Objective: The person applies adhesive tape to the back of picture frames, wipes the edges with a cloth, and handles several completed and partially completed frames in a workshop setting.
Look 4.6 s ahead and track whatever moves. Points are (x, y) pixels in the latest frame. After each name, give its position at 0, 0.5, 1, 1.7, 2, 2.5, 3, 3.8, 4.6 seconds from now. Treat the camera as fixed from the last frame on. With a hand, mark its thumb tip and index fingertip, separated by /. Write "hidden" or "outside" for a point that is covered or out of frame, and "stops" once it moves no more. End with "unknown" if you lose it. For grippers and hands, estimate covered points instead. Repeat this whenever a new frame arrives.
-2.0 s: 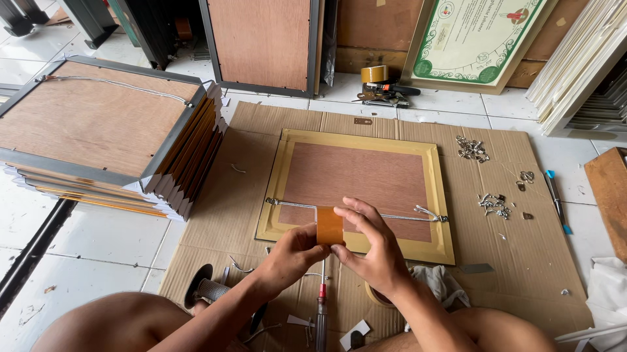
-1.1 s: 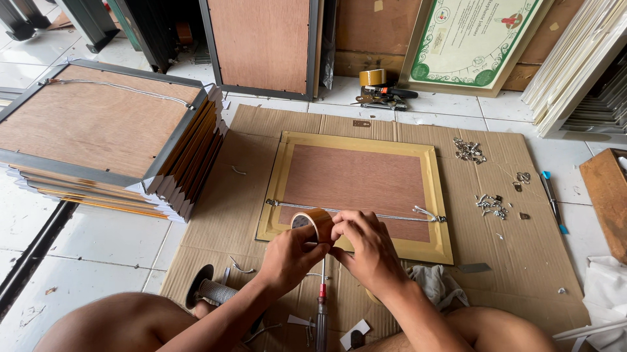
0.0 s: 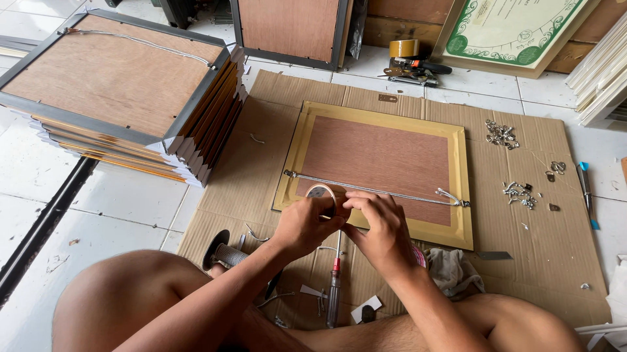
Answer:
brown packing tape roll: (327, 200) (329, 204) (328, 205) (331, 214) (332, 211) (333, 213) (330, 209) stops
left hand: (345, 221)/(336, 224) (340, 224)/(335, 228) (340, 225)/(334, 228) (342, 234)/(334, 238) (346, 232)/(336, 237) (344, 233)/(337, 237) (341, 228)/(335, 232) (335, 223)/(332, 223) (342, 227)/(337, 226)
right hand: (343, 222)/(345, 207) (345, 224)/(360, 225) (341, 225)/(343, 199) (353, 221)/(352, 218) (352, 216)/(356, 201) (359, 219)/(358, 215) (354, 214)/(357, 195) (357, 209)/(355, 208) (356, 212)/(359, 194)

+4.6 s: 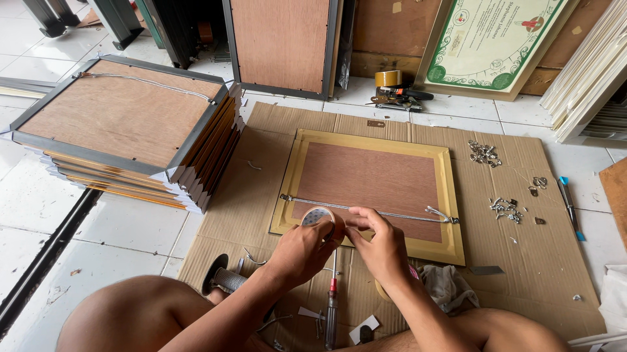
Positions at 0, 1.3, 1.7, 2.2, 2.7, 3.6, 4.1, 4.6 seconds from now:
brown packing tape roll: (323, 224) (322, 228) (321, 227) (323, 224) (321, 225) (328, 264) (340, 282) (345, 279)
flat metal cutter blade: (485, 270) (485, 270) (485, 270) (485, 270) (485, 270) (485, 270) (485, 270) (444, 244)
left hand: (335, 245)/(330, 244) (332, 245)/(326, 247) (331, 245)/(326, 246) (334, 244)/(327, 244) (334, 242)/(329, 243) (336, 247)/(329, 224) (363, 259)/(377, 241) (360, 259)/(365, 230)
right hand: (348, 231)/(350, 213) (349, 235)/(343, 228) (339, 228)/(337, 225) (344, 227)/(343, 217) (346, 228)/(344, 226) (351, 227)/(348, 228) (379, 243)/(376, 239) (477, 275)/(475, 262)

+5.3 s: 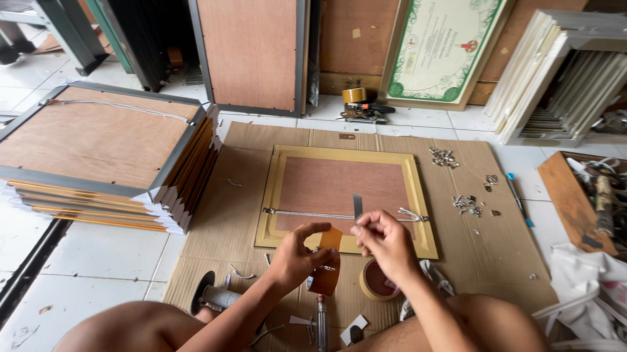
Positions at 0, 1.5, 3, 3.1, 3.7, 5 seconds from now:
brown packing tape roll: (324, 274) (315, 281) (312, 295) (312, 303) (312, 303) hidden
flat metal cutter blade: (358, 207) (334, 243) (350, 290) (350, 290) hidden hidden
cut piece of brown tape: hidden (325, 241) (412, 198) (413, 200) (418, 204) (404, 196)
left hand: (335, 250)/(333, 228) (326, 259)/(327, 230) (339, 271)/(325, 260) (364, 251)/(356, 246) (402, 212)/(402, 209) (402, 205)/(395, 213)
right hand: (355, 231)/(358, 230) (340, 249)/(341, 252) (421, 194)/(422, 197) (423, 196)/(424, 200) (418, 194)/(428, 204) (407, 212)/(411, 197)

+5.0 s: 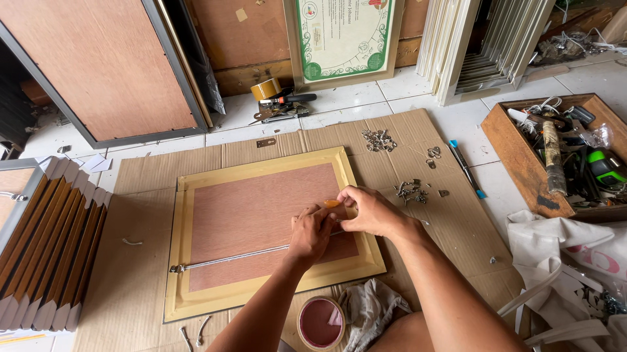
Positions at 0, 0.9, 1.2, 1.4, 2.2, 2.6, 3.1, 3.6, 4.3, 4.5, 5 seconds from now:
cut piece of brown tape: (334, 205) (345, 213) (345, 214) (344, 218) (345, 216) (344, 219) (344, 219) hidden hidden hidden hidden
left hand: (335, 215)/(331, 226) (334, 215)/(332, 227) (336, 214)/(330, 229) (336, 214)/(332, 228) (338, 234)/(333, 229) (337, 230)/(337, 227) (338, 229)/(337, 229) (338, 223)/(335, 228) stops
right hand: (340, 226)/(342, 204) (341, 225)/(349, 212) (346, 227)/(334, 199) (342, 226)/(328, 203) (346, 224)/(336, 203) (349, 227)/(339, 207) (346, 223)/(339, 205) (349, 224)/(340, 222) (347, 243)/(344, 220) (345, 235)/(350, 226) (348, 221)/(353, 222)

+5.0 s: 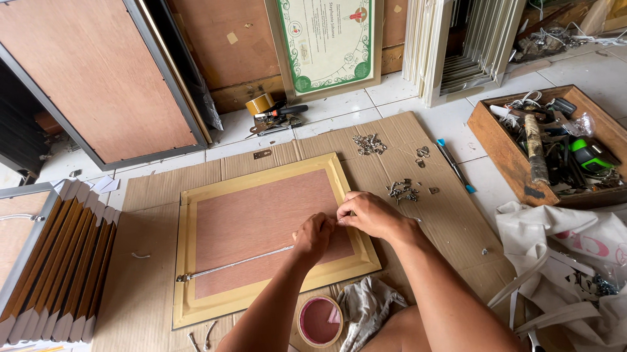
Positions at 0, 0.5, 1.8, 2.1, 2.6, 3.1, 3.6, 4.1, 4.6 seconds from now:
gold certificate frame with hanging cord: (271, 236) (271, 236) (211, 205) (226, 143) (240, 200) (262, 176) (174, 139) (338, 113) (364, 107)
left hand: (330, 222)/(332, 230) (332, 222)/(335, 231) (253, 221)/(256, 197) outside (55, 244)/(141, 230) outside/(116, 187) outside/(77, 169) (260, 132)/(275, 128) (303, 128)/(311, 124)
right hand: (341, 222)/(345, 223) (340, 219)/(340, 220) (277, 217)/(276, 195) (280, 120)/(326, 147) (278, 124)/(333, 79) outside (286, 179)/(370, 131) (390, 131)/(383, 130) (393, 112)/(387, 115)

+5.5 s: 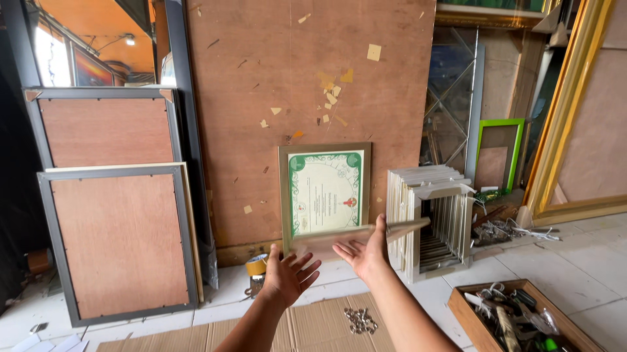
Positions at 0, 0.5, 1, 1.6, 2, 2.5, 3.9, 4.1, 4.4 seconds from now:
gold certificate frame with hanging cord: (353, 238) (320, 208) stops
left hand: (274, 244)/(296, 254) (253, 252)/(265, 257) (261, 288)/(243, 281) (244, 286)/(229, 281) (237, 306)/(225, 284) outside outside/(147, 330) (142, 261)/(129, 237) (127, 205)/(115, 186)
right hand: (385, 213)/(360, 235) (347, 215)/(333, 223) (296, 258)/(304, 267) (260, 267)/(280, 271) (273, 276)/(283, 277) outside outside/(230, 351) (180, 267)/(177, 239) (160, 199)/(153, 175)

